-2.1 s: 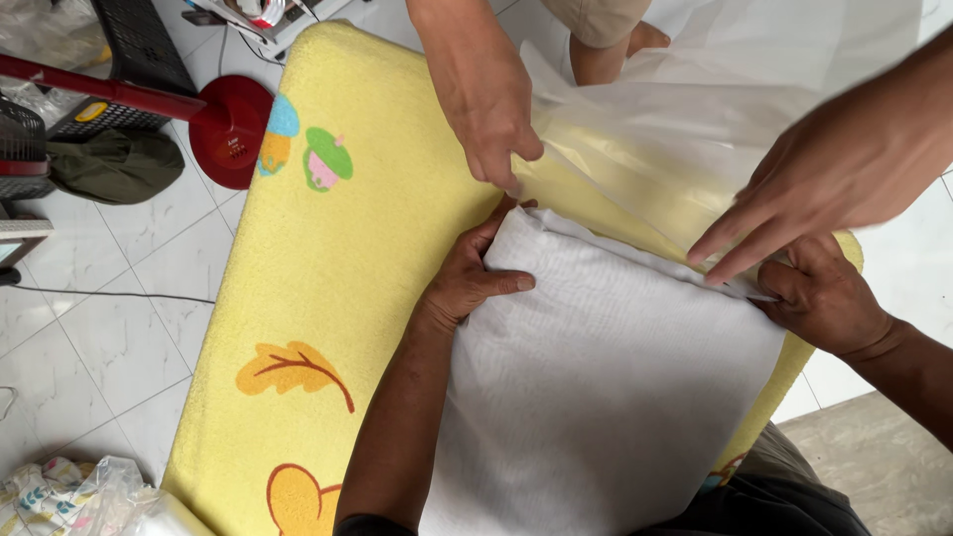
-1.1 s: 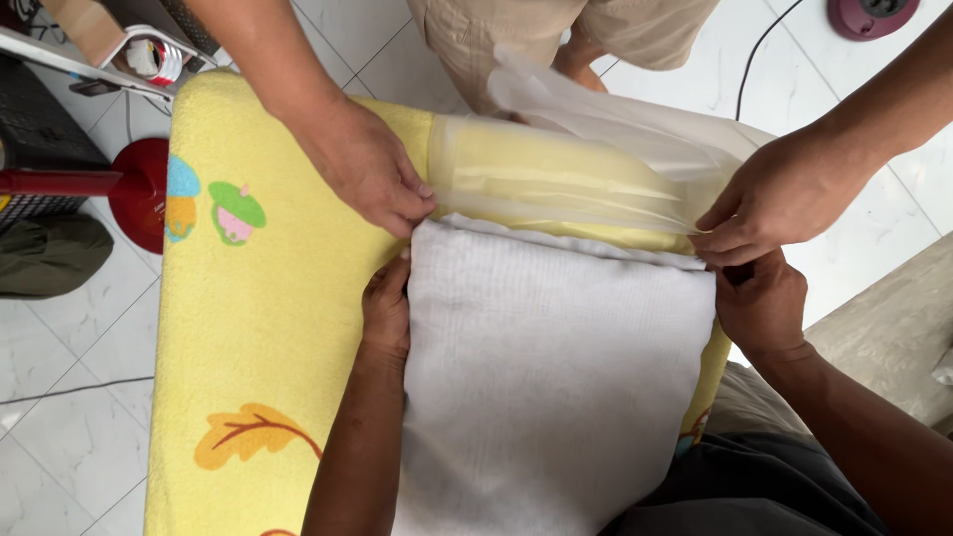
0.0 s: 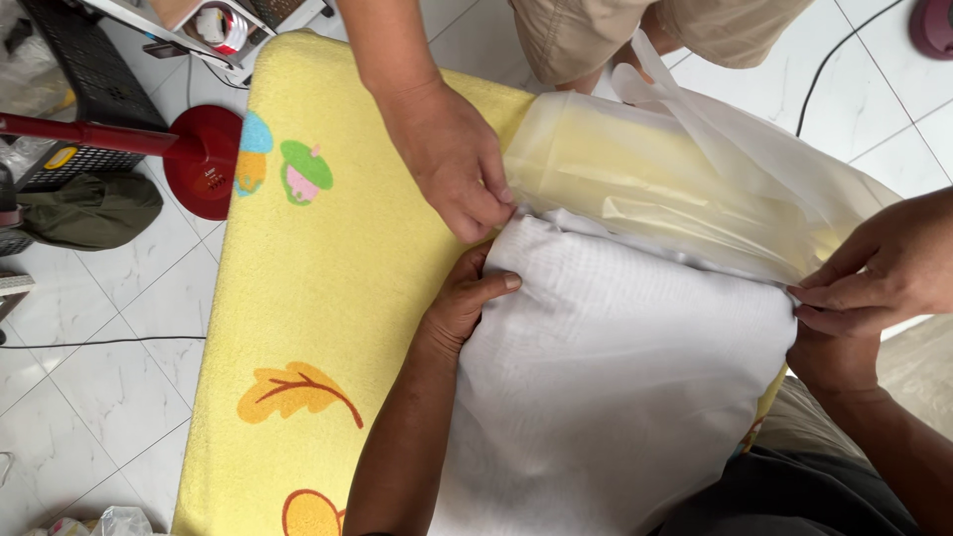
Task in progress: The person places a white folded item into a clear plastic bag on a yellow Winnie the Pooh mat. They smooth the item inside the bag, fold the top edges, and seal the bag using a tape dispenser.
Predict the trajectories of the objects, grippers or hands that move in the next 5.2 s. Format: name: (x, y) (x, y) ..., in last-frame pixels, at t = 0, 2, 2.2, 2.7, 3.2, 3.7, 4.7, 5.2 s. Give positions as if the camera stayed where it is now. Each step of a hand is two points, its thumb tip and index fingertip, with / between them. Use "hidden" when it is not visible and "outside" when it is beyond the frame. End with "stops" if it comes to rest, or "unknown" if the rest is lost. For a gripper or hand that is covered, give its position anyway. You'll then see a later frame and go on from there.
white folded cloth: (596, 417) (594, 411) (590, 406) (583, 408) (589, 424) (587, 434) (572, 421) (576, 426)
clear plastic bag: (677, 179) (685, 178) (675, 172) (659, 179) (659, 179) (652, 170) (605, 161) (630, 178)
left hand: (514, 282)/(531, 243) (521, 232)/(509, 237) (499, 228)/(494, 249) (485, 250)/(487, 234) (513, 277)/(522, 271) (498, 311)/(511, 301) (478, 319)/(492, 314) (473, 337)/(485, 320)
right hand: (791, 288)/(796, 276) (784, 339)/(776, 343) (788, 307)/(789, 308) (776, 335)/(779, 321) (775, 339)/(751, 321) (762, 332)/(724, 325) (767, 276)/(784, 248) (746, 345)/(746, 345)

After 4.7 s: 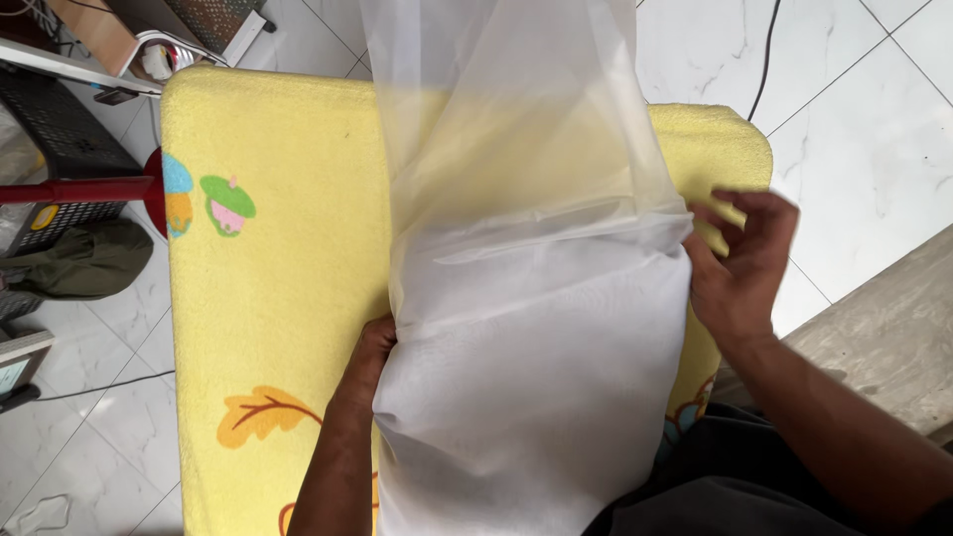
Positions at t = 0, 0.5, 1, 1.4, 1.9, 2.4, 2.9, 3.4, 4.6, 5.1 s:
white folded cloth: (529, 402) (527, 408) (528, 410) (525, 395) (547, 366) (557, 357) (549, 365) (524, 401) (534, 386) (531, 406)
clear plastic bag: (521, 134) (542, 149) (550, 157) (549, 159) (581, 195) (593, 210) (588, 201) (550, 224) (549, 247) (546, 274)
left hand: (421, 316)/(436, 309) (420, 335)/(430, 316) (408, 321)/(419, 300) (408, 303)/(418, 285) (464, 294)/(472, 280) (515, 275)/(521, 263) (418, 302)/(416, 289) (386, 356)/(379, 343) (398, 351)/(405, 362) (453, 399)/(410, 328)
right hand: (688, 229)/(699, 198) (687, 301)/(686, 302) (693, 321)/(690, 314) (681, 312)/(685, 316) (681, 339)/(679, 306) (682, 372)/(686, 342) (692, 383)/(685, 351) (685, 378)/(685, 382) (654, 403)/(666, 417) (669, 374)/(690, 354)

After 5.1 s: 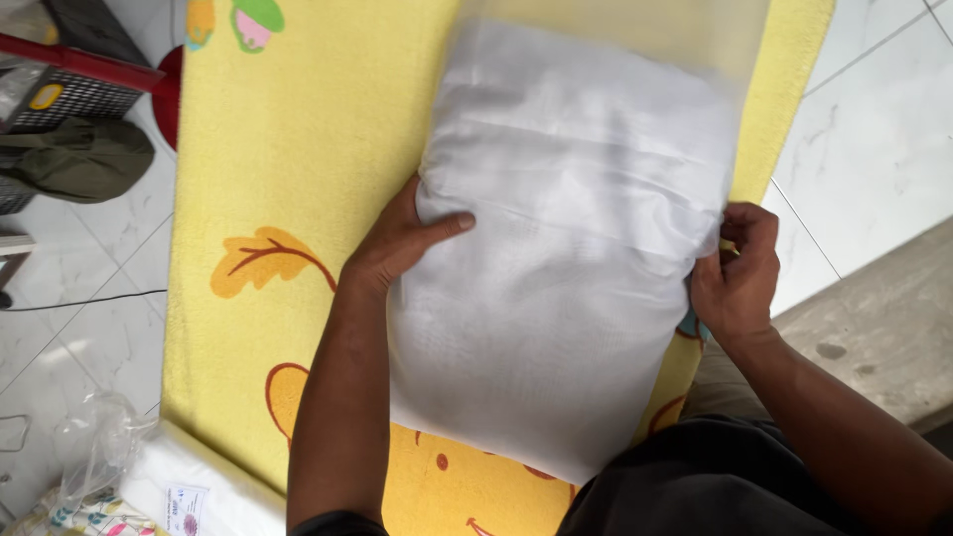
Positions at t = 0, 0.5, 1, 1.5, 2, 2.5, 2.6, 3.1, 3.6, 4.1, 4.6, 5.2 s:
white folded cloth: (554, 253) (550, 245) (559, 232) (554, 233) (554, 229) (553, 227) (551, 222) (551, 224) (552, 211) (551, 201) (557, 230) (554, 243)
clear plastic bag: (593, 97) (586, 67) (591, 37) (589, 32) (586, 22) (586, 24) (586, 18) (581, 35) (565, 32) (564, 53) (572, 64) (574, 84)
left hand: (478, 219)/(437, 160) (465, 219)/(459, 178) (459, 205)/(464, 188) (475, 182)/(444, 157) (462, 192)/(454, 152) (465, 183)/(450, 149) (461, 192)/(448, 150) (441, 202)/(461, 176) (456, 182)/(482, 171) (429, 183)/(452, 186) (405, 194)/(410, 213) (408, 248)/(402, 241)
right hand: (702, 233)/(726, 214) (632, 272)/(634, 243) (642, 227)/(637, 206) (636, 188)/(657, 163) (639, 206)/(643, 174) (638, 177)/(661, 167) (640, 168)/(662, 147) (643, 185)/(646, 142) (693, 28)/(675, 104) outside/(617, 81) (671, 131)/(664, 143) (700, 257)/(713, 251)

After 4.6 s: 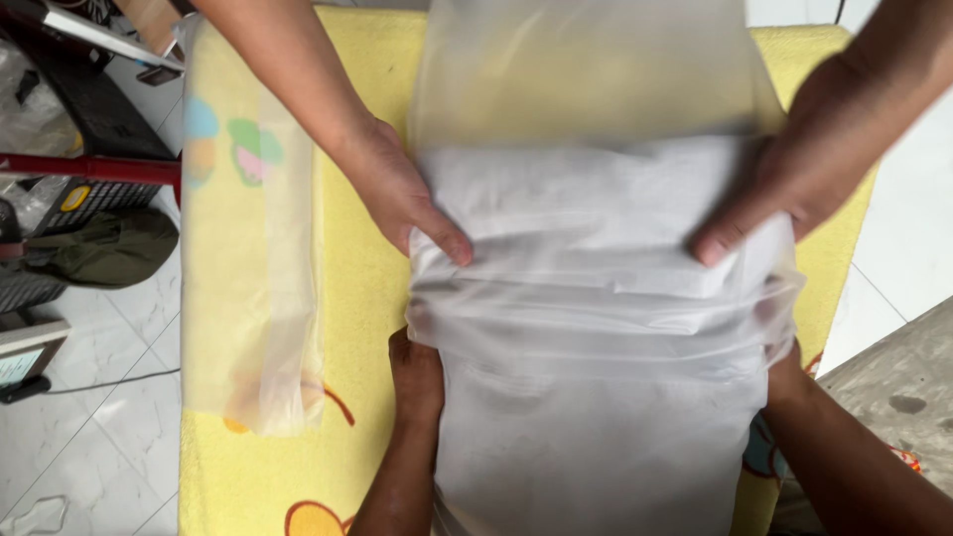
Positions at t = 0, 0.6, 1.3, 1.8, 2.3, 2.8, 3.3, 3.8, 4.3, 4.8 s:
white folded cloth: (596, 350) (595, 371) (583, 416) (584, 382) (592, 364) (599, 335) (601, 363) (601, 362) (593, 372) (609, 422)
clear plastic bag: (596, 171) (602, 202) (590, 321) (591, 296) (593, 291) (597, 270) (603, 308) (602, 327) (593, 342) (608, 411)
left hand: (424, 314)/(432, 325) (432, 378)/(425, 372) (429, 451)/(412, 420) (432, 424)/(430, 420) (482, 472)/(482, 415) (481, 455)/(495, 395) (429, 421)/(435, 396) (445, 453)/(461, 455) (449, 502)/(469, 489) (447, 518)/(440, 506)
right hand: (718, 244)/(709, 250) (770, 385)/(786, 380) (744, 471)/(766, 481) (734, 489)/(739, 456) (695, 484)/(681, 448) (708, 421)/(676, 401) (757, 420)/(780, 422) (725, 491)/(734, 454) outside/(704, 500) outside

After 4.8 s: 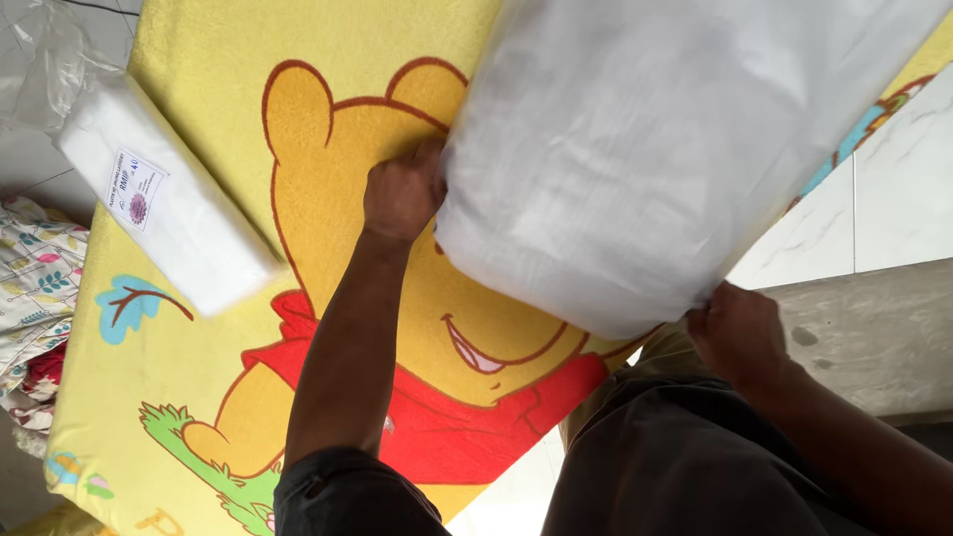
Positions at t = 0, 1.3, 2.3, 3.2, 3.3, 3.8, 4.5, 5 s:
white folded cloth: (655, 112) (584, 212) (575, 251) (581, 241) (588, 227) (595, 204) (597, 215) (609, 181)
clear plastic bag: (663, 97) (593, 200) (578, 246) (582, 239) (589, 225) (597, 200) (599, 212) (612, 176)
left hand: (440, 161)/(438, 146) (411, 279)/(412, 266) (401, 252)/(391, 256) (454, 291)/(454, 253) (462, 277)/(464, 238) (432, 255)/(448, 232) (468, 247)/(468, 204) (418, 228)/(394, 210)
right hand: (702, 294)/(712, 290) (590, 372)/(618, 355) (626, 389)/(627, 401) (587, 370)/(602, 350) (588, 365)/(609, 339) (615, 372)/(637, 344) (630, 343)/(626, 298) (635, 364)/(681, 351)

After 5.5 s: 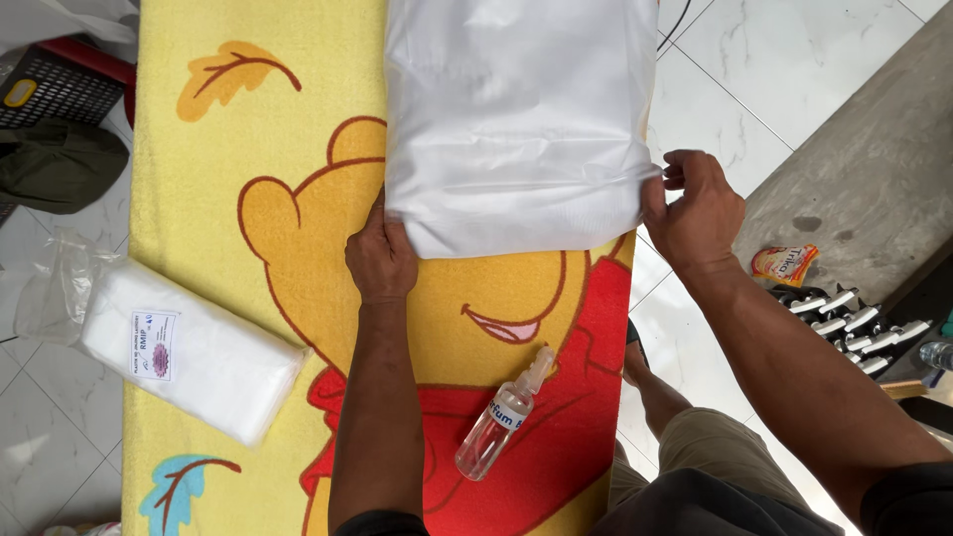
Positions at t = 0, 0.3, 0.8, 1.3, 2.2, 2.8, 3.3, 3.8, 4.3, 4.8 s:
white folded cloth: (518, 97) (527, 96) (531, 86) (714, 225) outside outside outside outside outside outside
clear plastic bag: (518, 89) (527, 88) (532, 77) (705, 147) outside outside outside outside outside outside
left hand: (392, 210)/(387, 187) (395, 226)/(389, 202) (402, 234)/(401, 230) (504, 295)/(485, 356) unknown
right hand: (653, 176)/(669, 167) (663, 195)/(681, 191) (670, 214)/(673, 208) outside outside outside outside outside outside outside

